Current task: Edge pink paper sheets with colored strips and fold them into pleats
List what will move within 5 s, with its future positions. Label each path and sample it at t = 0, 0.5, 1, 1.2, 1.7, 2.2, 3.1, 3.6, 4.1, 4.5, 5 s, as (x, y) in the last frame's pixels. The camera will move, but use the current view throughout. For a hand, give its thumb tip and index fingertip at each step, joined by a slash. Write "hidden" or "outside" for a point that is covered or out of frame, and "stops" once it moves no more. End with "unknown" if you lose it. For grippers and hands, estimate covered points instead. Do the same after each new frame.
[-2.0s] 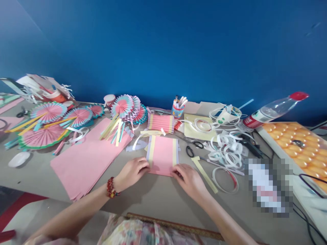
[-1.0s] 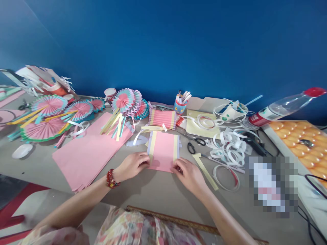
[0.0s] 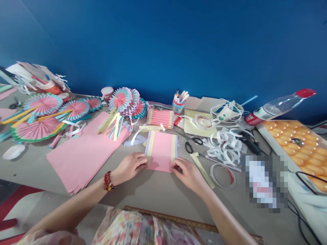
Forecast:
left hand: (147, 164)/(145, 168) (147, 163)/(145, 168) (147, 163)/(145, 168) (147, 163)/(145, 168) (147, 164)/(145, 168) (145, 164)/(147, 167) (143, 171)/(159, 170) (134, 172)/(148, 169) (133, 172)/(146, 167) (131, 171)/(143, 166) (155, 180)/(159, 163)
right hand: (173, 168)/(174, 171) (173, 168)/(176, 172) (173, 169)/(176, 172) (173, 169)/(176, 172) (173, 169)/(176, 172) (174, 169)/(172, 170) (171, 175)/(162, 170) (189, 180)/(175, 173) (190, 178)/(176, 172) (166, 172)/(162, 170) (158, 178)/(158, 174)

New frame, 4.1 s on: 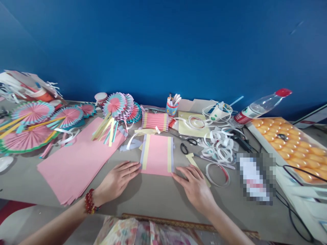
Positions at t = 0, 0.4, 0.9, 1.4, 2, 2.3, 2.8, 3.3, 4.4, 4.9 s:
left hand: (129, 177)/(143, 171) (127, 176)/(139, 170) (152, 184)/(154, 167) (144, 168)/(155, 160) (147, 178)/(150, 177) (141, 179)/(144, 179) (146, 167)/(144, 171) (145, 166)/(145, 169) (145, 167)/(144, 171) (144, 168)/(143, 172)
right hand: (187, 179)/(173, 174) (163, 175)/(159, 173) (154, 182)/(155, 177) (181, 178)/(180, 171) (172, 180)/(170, 183) (171, 180)/(170, 184) (170, 173)/(170, 175) (170, 172)/(170, 173) stops

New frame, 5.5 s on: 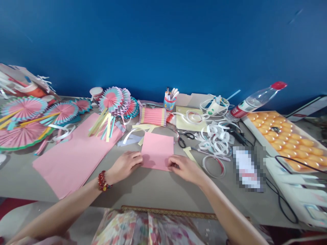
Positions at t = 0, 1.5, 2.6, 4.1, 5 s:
left hand: (142, 162)/(141, 166) (142, 162)/(140, 166) (138, 166)/(151, 167) (152, 207)/(163, 172) (139, 195)/(146, 169)
right hand: (172, 166)/(171, 169) (172, 168)/(170, 169) (170, 170)/(161, 169) (185, 178)/(171, 171) (165, 171)/(162, 167)

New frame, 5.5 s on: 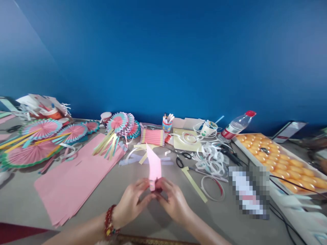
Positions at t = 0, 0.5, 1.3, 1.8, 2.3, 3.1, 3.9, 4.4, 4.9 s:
pink paper sheet edged with yellow and lavender strips: (154, 167) (145, 150) (160, 172) (159, 171) stops
left hand: (153, 194)/(156, 185) (135, 169)/(146, 160) (146, 187)/(146, 188) (146, 182)/(146, 185) (147, 179)/(146, 183) (147, 177)/(145, 180) stops
right hand: (157, 192)/(155, 191) (181, 175)/(177, 169) (171, 189)/(172, 195) (170, 188)/(171, 191) (165, 185)/(167, 188) (165, 180)/(167, 184) (164, 181)/(167, 183) (165, 179)/(166, 180) (165, 180)/(166, 180)

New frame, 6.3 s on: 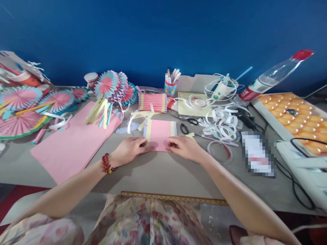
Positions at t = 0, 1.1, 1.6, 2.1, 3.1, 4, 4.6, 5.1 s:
pink paper sheet edged with yellow and lavender strips: (160, 135) (160, 136) (161, 136) (161, 136) (161, 135) (160, 136) (162, 135) (170, 137)
left hand: (146, 148)/(150, 150) (148, 148)/(150, 148) (151, 149)/(147, 148) (148, 148)/(149, 149) (136, 154)/(152, 149) (136, 162)/(146, 149) (131, 158)/(138, 148) (155, 143)/(165, 132)
right hand: (169, 147)/(171, 149) (174, 148)/(174, 150) (179, 149)/(179, 150) (179, 149)/(175, 150) (181, 159)/(171, 153) (189, 160)/(176, 151) (165, 150)/(164, 152) (169, 148)/(165, 148)

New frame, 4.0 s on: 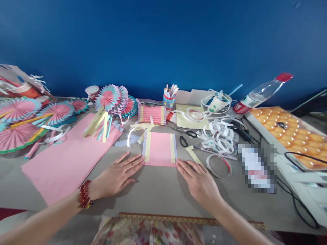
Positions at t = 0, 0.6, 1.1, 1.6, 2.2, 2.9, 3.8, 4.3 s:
pink paper sheet edged with yellow and lavender strips: (160, 149) (162, 149) (171, 154) (158, 149) (158, 156) (161, 154) (176, 126) (176, 108)
curved white paper strip: (130, 132) (130, 132) (130, 132) (130, 132) (130, 132) (130, 132) (130, 132) (152, 135)
left hand: (135, 178)/(146, 164) (131, 174)/(138, 163) (156, 159)/(166, 149) (155, 166)/(160, 161) (142, 172)/(145, 171) (141, 165)/(146, 164) (158, 180)/(165, 159) (181, 137)/(179, 133)
right hand: (189, 174)/(176, 165) (165, 165)/(164, 167) (170, 165)/(166, 165) (168, 167)/(166, 167) (171, 172)/(165, 168) (180, 167)/(170, 160) (204, 136)/(203, 137) (206, 122)/(206, 123)

